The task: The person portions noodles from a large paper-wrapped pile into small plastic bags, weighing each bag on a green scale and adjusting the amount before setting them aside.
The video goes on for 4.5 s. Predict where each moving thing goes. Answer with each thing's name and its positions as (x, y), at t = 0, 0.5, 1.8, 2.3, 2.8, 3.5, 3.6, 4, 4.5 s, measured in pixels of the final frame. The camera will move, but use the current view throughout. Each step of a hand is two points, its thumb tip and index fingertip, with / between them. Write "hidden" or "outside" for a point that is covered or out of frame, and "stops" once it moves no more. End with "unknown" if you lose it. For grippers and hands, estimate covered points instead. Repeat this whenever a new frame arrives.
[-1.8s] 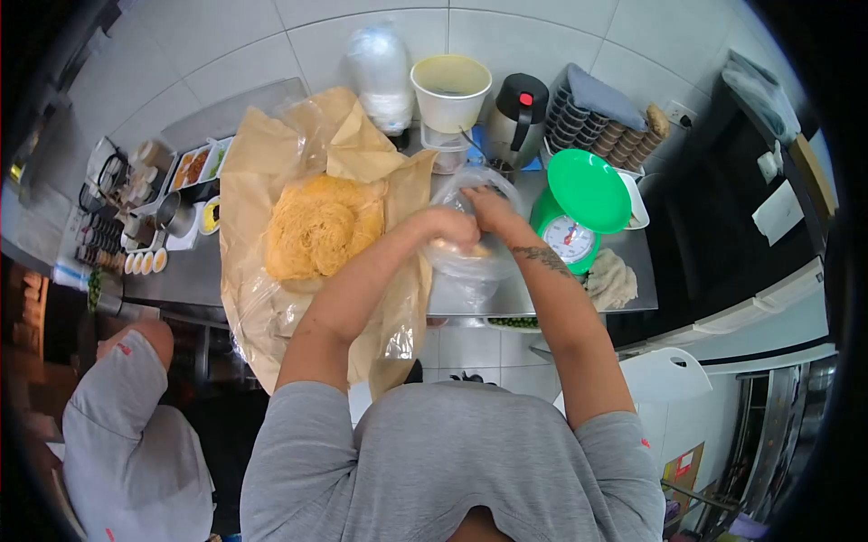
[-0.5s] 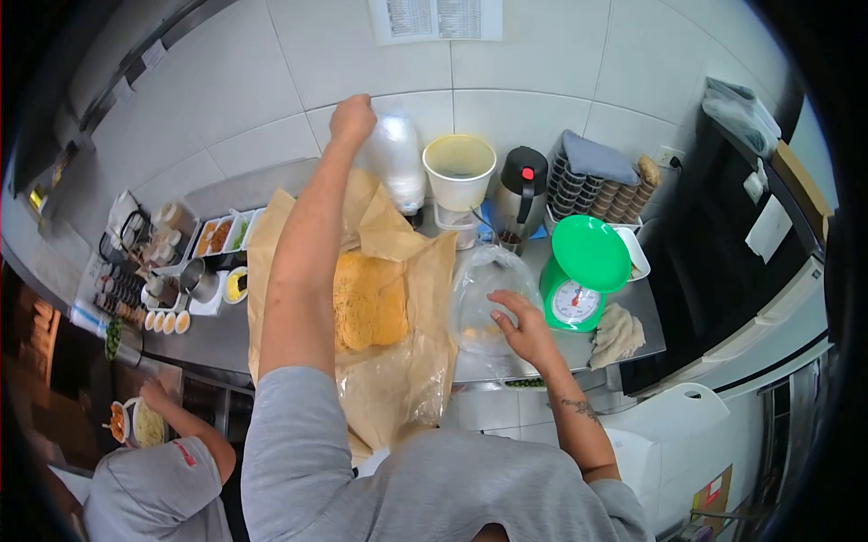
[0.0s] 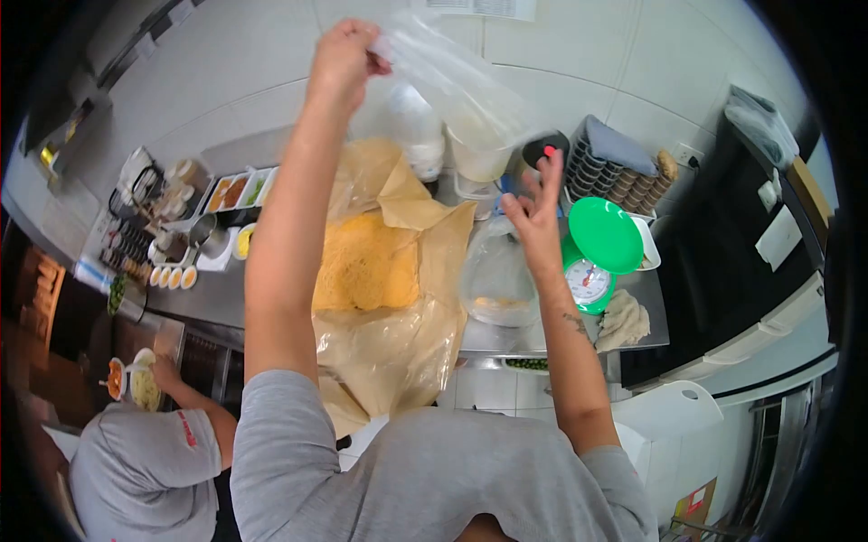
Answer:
small clear plastic bag: (458, 88) (512, 268) (456, 302) (449, 254) (487, 236) (447, 259) (444, 257) (427, 236) (440, 224)
handful of yellow noodles: hidden hidden (355, 244) (355, 213) (357, 226) (353, 278) (373, 290) (379, 293) (394, 288)
brown paper noodle wrapper with plastic lining: (380, 291) (380, 291) (380, 291) (364, 298) stops
left hand: (372, 30)/(377, 35) (371, 250)/(367, 244) (334, 210)/(339, 187) (339, 200)/(342, 183) (326, 197)/(334, 175) (336, 278)/(344, 242) (363, 283)/(374, 260) (366, 269)/(378, 257) (389, 271)/(398, 262)
right hand: (512, 196)/(546, 159) (554, 249)/(543, 249) (456, 275)/(444, 264) (449, 210)/(447, 189) (506, 195)/(504, 191) (405, 243)/(410, 239) (388, 249)/(392, 244) (403, 284)/(386, 265) (392, 257)/(383, 245)

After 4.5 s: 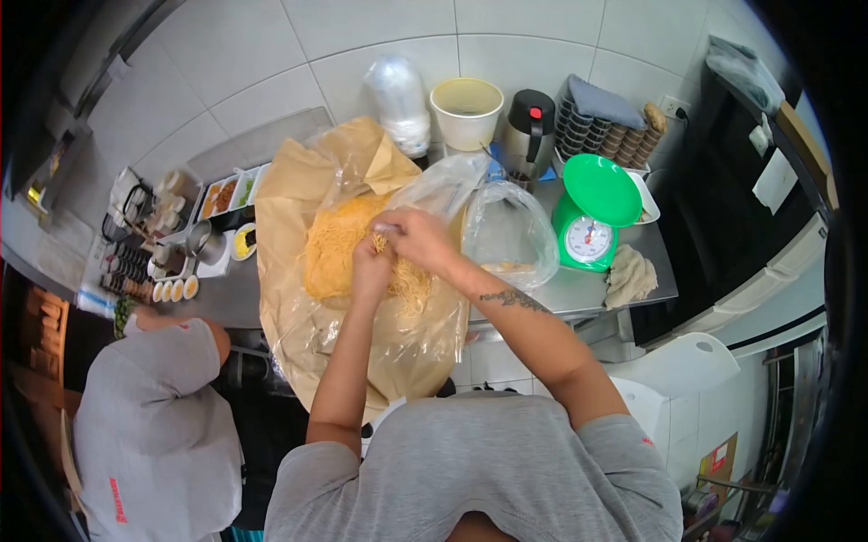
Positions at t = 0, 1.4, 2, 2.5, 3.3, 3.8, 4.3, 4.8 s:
small clear plastic bag: (434, 194) (421, 214) (436, 225) (439, 215) (427, 196) (575, 123) (602, 189) (600, 188)
handful of yellow noodles: (396, 264) (401, 239) (422, 242) (423, 239) (430, 220) (576, 135) (599, 193) (597, 193)
left hand: (389, 248)/(397, 238) (404, 251)/(389, 210) (293, 43)/(310, 26) (357, 236)/(354, 212) (366, 182)/(364, 167) (351, 256)/(350, 262) (376, 239)/(376, 238) (395, 261)/(383, 242)
right hand: (390, 233)/(379, 221) (402, 161)/(399, 170) (428, 185)/(426, 190) (427, 168)/(423, 176) (431, 132)/(420, 143) (597, 51)/(581, 54) (623, 176)/(621, 162) (622, 177)/(622, 173)

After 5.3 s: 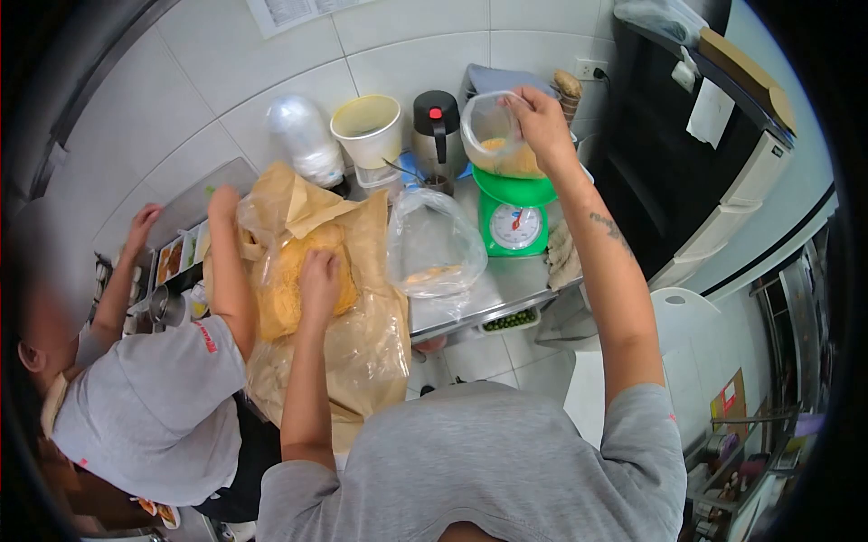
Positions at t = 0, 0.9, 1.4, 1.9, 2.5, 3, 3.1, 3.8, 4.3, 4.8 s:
small clear plastic bag: (502, 138) (530, 132) (523, 128) (505, 139) (499, 155) (483, 159) (484, 159) (503, 148) (501, 153) (467, 181)
handful of yellow noodles: (509, 159) (529, 146) (524, 145) (514, 161) (507, 174) (486, 175) (487, 175) (501, 152) (501, 153) (465, 195)
few yellow noodle strands: hidden (536, 108) (514, 61) (482, 38) (451, 129) (438, 126) (428, 120) hidden hidden hidden
left hand: (339, 262)/(333, 257) (526, 86)/(524, 86) (512, 18)/(515, 26) outside (480, 100)/(460, 102) (435, 110)/(434, 127) (419, 100)/(422, 116) (284, 281)/(282, 278) (455, 170)/(474, 142) (496, 120)/(487, 110)
right hand: (509, 99)/(501, 106) (552, 78)/(550, 79) (549, 77)/(543, 73) (505, 125)/(503, 116) (490, 143)/(484, 137) (488, 170)/(479, 145) (492, 169)/(482, 146) (527, 172)/(522, 116) (515, 135)/(510, 124) (516, 99)/(512, 100)

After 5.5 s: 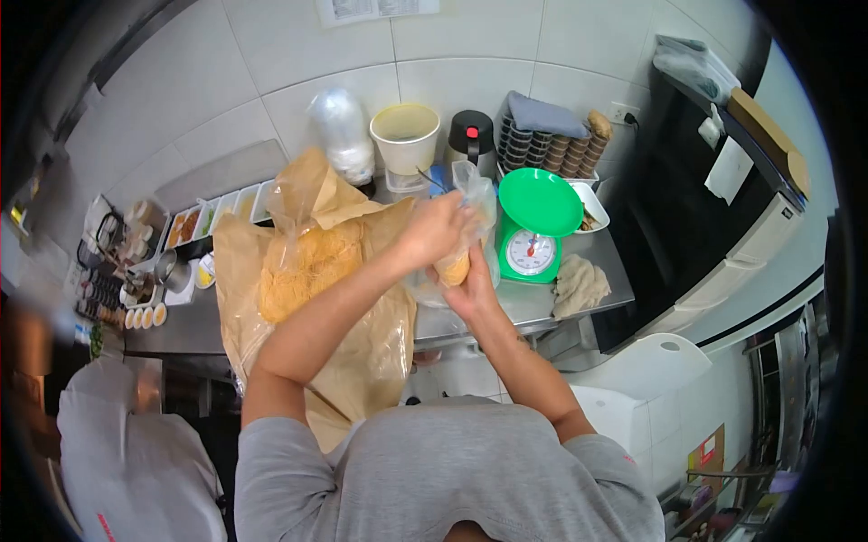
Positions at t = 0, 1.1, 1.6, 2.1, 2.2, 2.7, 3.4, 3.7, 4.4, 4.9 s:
small clear plastic bag: (461, 237) (434, 224) (423, 221) (411, 228) (394, 228) (429, 262) (453, 249) (457, 242) (438, 271) (442, 283)
handful of yellow noodles: (454, 264) (433, 246) (415, 247) (394, 236) (376, 239) (435, 262) (455, 249) (457, 244) (438, 271) (442, 285)
left hand: (470, 207)/(460, 203) (442, 173)/(445, 184) (416, 173)/(423, 167) (393, 212)/(396, 209) (378, 214)/(383, 212) (428, 244)/(430, 250) (458, 260)/(456, 240) (458, 223)/(437, 183) (452, 270)/(455, 262) (457, 279)/(458, 276)
right hand: (481, 234)/(450, 226) (476, 268)/(478, 231) (433, 214)/(436, 212) (471, 185)/(470, 189) (488, 179)/(509, 163) (436, 252)/(423, 247) (472, 255)/(455, 242) (477, 230)/(473, 213) (460, 288)/(459, 276) (439, 247)/(445, 244)

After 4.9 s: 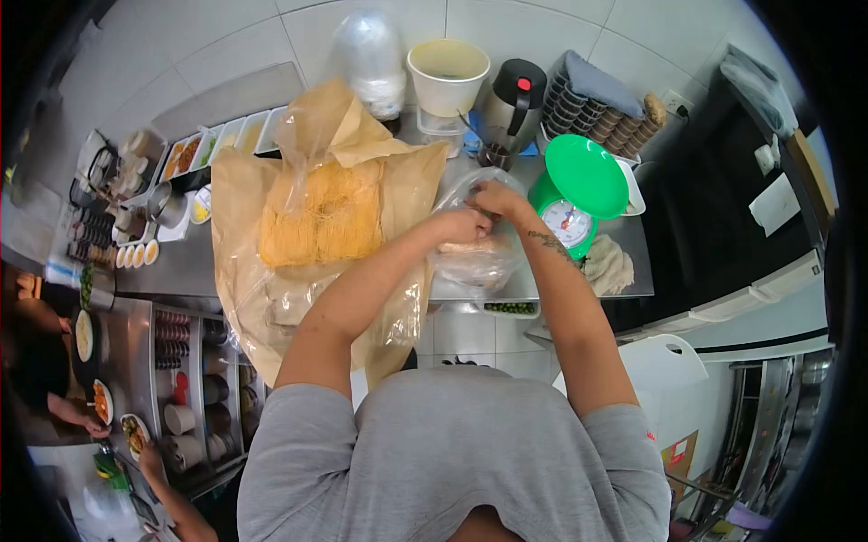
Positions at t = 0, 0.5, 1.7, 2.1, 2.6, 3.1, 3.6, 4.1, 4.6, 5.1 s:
small clear plastic bag: (469, 244) (455, 248) (451, 237) stops
small clear plastic bag: hidden hidden hidden (360, 45) (357, 13) (416, 180) (447, 235) (385, 253) (407, 189) (399, 195)
handful of yellow noodles: (469, 245) (455, 248) (451, 237) stops
handful of yellow noodles: hidden hidden hidden hidden hidden hidden hidden hidden (291, 178) (316, 211)
left hand: (483, 239)/(484, 236) (482, 241)/(485, 233) (300, 174)/(312, 157) (357, 205)/(357, 182) (333, 121)/(307, 95) (399, 186)/(399, 168) (296, 152)/(285, 126) (316, 151)/(312, 126) (268, 146)/(269, 136) (308, 212)/(308, 187)
right hand: (467, 201)/(473, 198) (472, 273)/(472, 260) (360, 121)/(354, 109) (368, 12)/(362, 10) outside (431, 195)/(436, 175) (466, 231)/(468, 217) (381, 226)/(377, 221) (387, 153)/(404, 107) (381, 161)/(398, 118)

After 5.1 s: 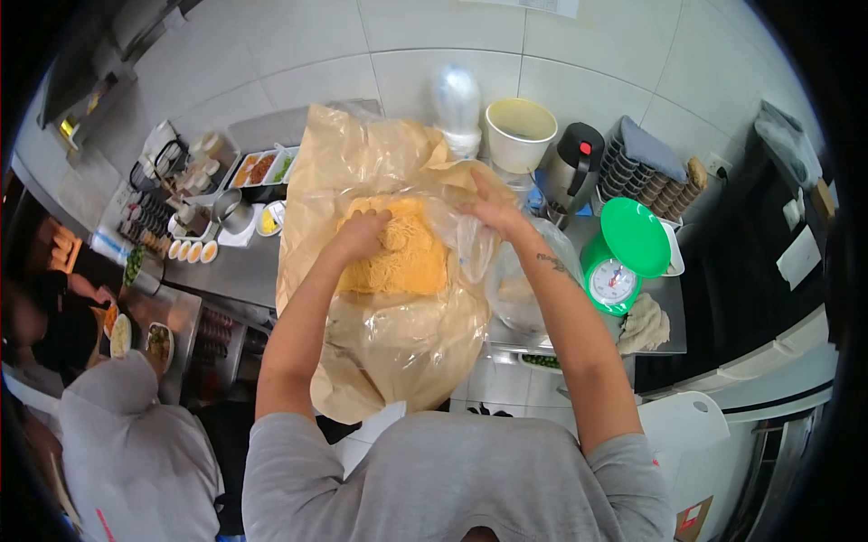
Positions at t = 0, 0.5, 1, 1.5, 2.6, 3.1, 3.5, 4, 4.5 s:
small clear plastic bag: (469, 241) (469, 244) (489, 289) (494, 305) (471, 268) (489, 262) (473, 249) (438, 231) (419, 225)
handful of yellow noodles: (391, 244) (388, 234) (364, 207) (394, 241) (376, 247) (373, 212) (398, 250) (380, 243) (413, 265)
left hand: (382, 244)/(384, 221) (373, 212)/(369, 203) (350, 160)/(347, 156) (379, 236)/(378, 213) (442, 256)/(448, 252) (341, 170)/(341, 150) (384, 256)/(392, 223) (362, 237)/(369, 205) (414, 239)/(411, 230)
right hand: (458, 207)/(475, 169) (468, 230)/(466, 202) (498, 283)/(496, 280) (517, 308)/(510, 278) (512, 262)/(506, 251) (517, 255)/(517, 248) (496, 234)/(495, 230) (442, 218)/(440, 216) (421, 245)/(423, 240)

